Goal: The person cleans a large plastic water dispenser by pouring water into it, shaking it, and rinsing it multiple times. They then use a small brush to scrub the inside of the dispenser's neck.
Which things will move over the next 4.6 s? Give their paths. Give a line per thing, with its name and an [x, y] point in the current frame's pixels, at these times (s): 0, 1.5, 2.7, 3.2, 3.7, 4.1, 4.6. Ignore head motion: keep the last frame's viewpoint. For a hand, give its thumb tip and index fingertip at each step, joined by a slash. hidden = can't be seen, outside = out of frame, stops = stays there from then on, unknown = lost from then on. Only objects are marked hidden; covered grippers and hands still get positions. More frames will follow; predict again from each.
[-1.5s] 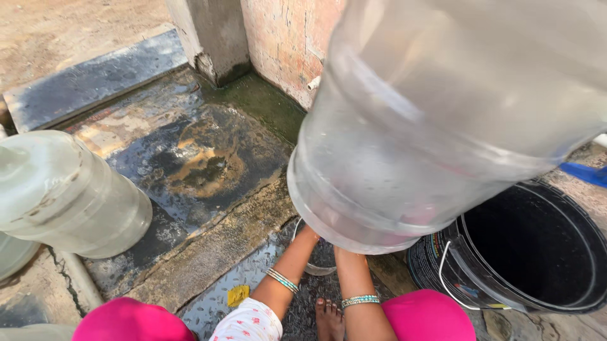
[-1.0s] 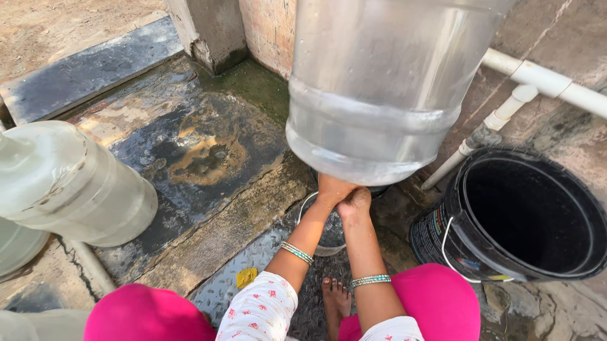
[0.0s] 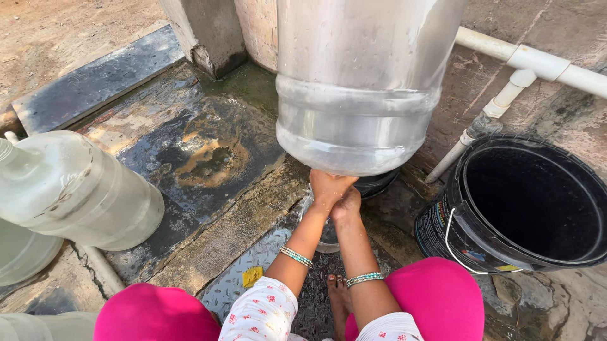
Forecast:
clear plastic water dispenser jug with blue tap: [362, 76] [158, 80] [218, 35] [23, 131] [281, 73] [25, 148] [226, 64]
left hand: [352, 169]/[341, 156] [201, 167]/[225, 159] [190, 167]/[206, 165] [48, 166]/[90, 142] [82, 148]/[107, 105] [30, 174]/[83, 145] [44, 160]/[101, 125]
right hand: [345, 179]/[335, 169] [190, 176]/[205, 159] [217, 149]/[212, 132] [208, 194]/[205, 163] [235, 157]/[244, 135] [224, 172]/[228, 146] [225, 161]/[234, 137]

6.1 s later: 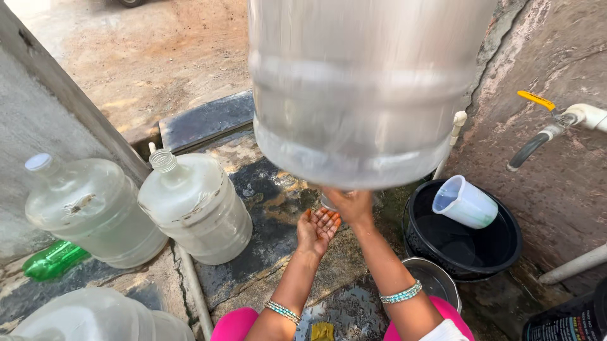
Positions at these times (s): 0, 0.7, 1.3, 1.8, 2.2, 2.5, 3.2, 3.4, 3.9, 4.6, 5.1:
clear plastic water dispenser jug with blue tap: [362, 85] [306, 100] [324, 109] [194, 148] [414, 120] [418, 124] [401, 124] [417, 123] [209, 172] [359, 143] [378, 130]
left hand: [313, 203]/[327, 202] [307, 210]/[327, 209] [295, 204]/[313, 203] [186, 192]/[208, 179] [247, 190]/[270, 151] [226, 176]/[241, 155] [248, 194]/[272, 158] [238, 176]/[254, 150] [199, 182]/[220, 172] [235, 184]/[247, 166] [254, 180]/[267, 152]
right hand: [324, 186]/[338, 170] [327, 195]/[339, 181] [313, 204]/[324, 190] [329, 214]/[335, 193] [335, 195]/[346, 178] [338, 194]/[347, 178] [334, 197]/[350, 177] [337, 195]/[346, 179] [324, 205]/[341, 180] [337, 198]/[348, 183] [329, 194]/[341, 179]

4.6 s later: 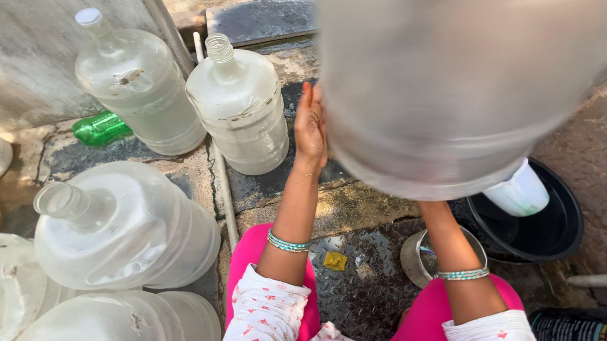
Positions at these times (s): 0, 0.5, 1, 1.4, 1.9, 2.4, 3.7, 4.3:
clear plastic water dispenser jug with blue tap: [446, 90] [491, 78] [517, 77] [472, 51] [541, 45] [509, 66] [535, 94] [483, 78]
left hand: [300, 92]/[313, 77] [333, 91]/[349, 65] [383, 139]/[400, 137] [377, 144]/[395, 145] [376, 148]/[397, 153] [368, 144]/[387, 148] [325, 91]/[328, 56] [297, 82]/[330, 56]
right hand: [396, 143]/[410, 131] [390, 136]/[406, 125] [417, 124]/[445, 112] [405, 131]/[431, 118] [406, 132]/[431, 117] [397, 148]/[423, 131] [419, 149]/[447, 134] [391, 156]/[422, 141]

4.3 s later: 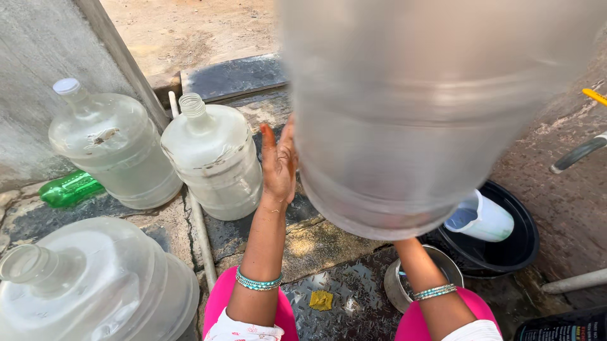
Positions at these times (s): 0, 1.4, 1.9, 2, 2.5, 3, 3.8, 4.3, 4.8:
clear plastic water dispenser jug with blue tap: [422, 109] [360, 112] [385, 98] [417, 84] [441, 71] [466, 104] outside outside outside
black printed bucket with white handle: [564, 327] [564, 327] [564, 327] [564, 327] [564, 327] [564, 327] [564, 327] [564, 327] outside
left hand: [260, 135]/[288, 108] [262, 149]/[284, 138] [268, 140]/[284, 121] [289, 143]/[312, 135] [339, 161]/[354, 161] [391, 171]/[398, 168] outside outside outside
right hand: [360, 185]/[385, 168] [362, 180]/[386, 161] [363, 176]/[384, 159] [364, 164]/[385, 146] [367, 151]/[388, 135] [404, 146]/[426, 133] outside outside outside

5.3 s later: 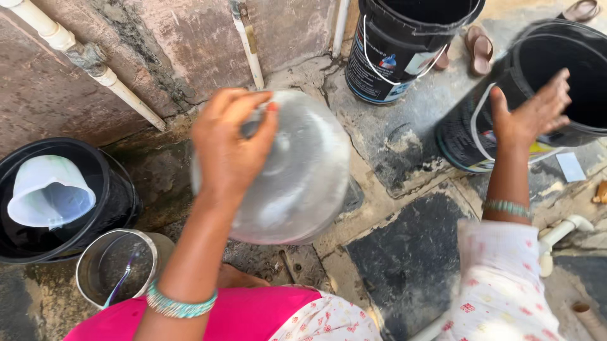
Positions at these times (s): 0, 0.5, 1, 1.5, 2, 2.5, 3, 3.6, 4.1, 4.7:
clear plastic water dispenser jug with blue tap: [280, 170] [405, 131] [463, 119] hidden hidden hidden hidden hidden hidden hidden
black printed bucket with white handle: [531, 99] [546, 91] [546, 91] hidden hidden hidden hidden hidden hidden hidden
left hand: [271, 111]/[268, 100] [358, 177]/[361, 140] unknown
right hand: [490, 94]/[562, 70] [405, 105]/[456, 89] [509, 58]/[575, 53] [283, 135]/[300, 104] [155, 242]/[139, 216] outside outside [81, 324]/[81, 311] [130, 290]/[140, 277] [163, 286]/[132, 276]

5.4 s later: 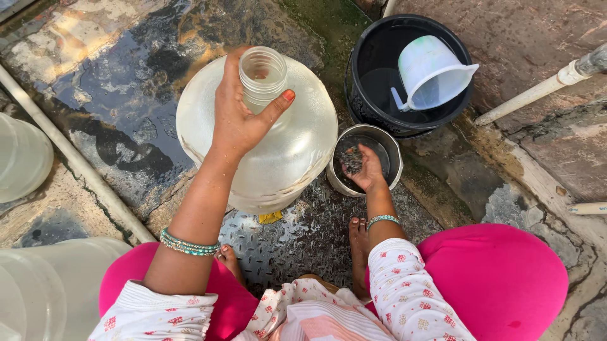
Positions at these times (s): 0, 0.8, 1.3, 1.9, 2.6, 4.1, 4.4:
translucent water jug with brown stains: [258, 133] [297, 141] [295, 148] [283, 147] [278, 152] [265, 135] [249, 135]
handful of small gravel stones: [352, 159] [412, 130] [406, 63] [392, 68] [393, 70] hidden hidden
left hand: [294, 97]/[259, 54] [363, 109]/[337, 57] [374, 116]/[355, 62] [366, 119]/[353, 63] [367, 124]/[347, 67] [289, 111]/[262, 74] [275, 109]/[243, 63]
right hand: [360, 146]/[352, 149] [431, 117]/[430, 114] [437, 34]/[426, 34] [443, 39]/[396, 41] [446, 14]/[393, 45] [362, 158]/[369, 157] [364, 174]/[381, 148]

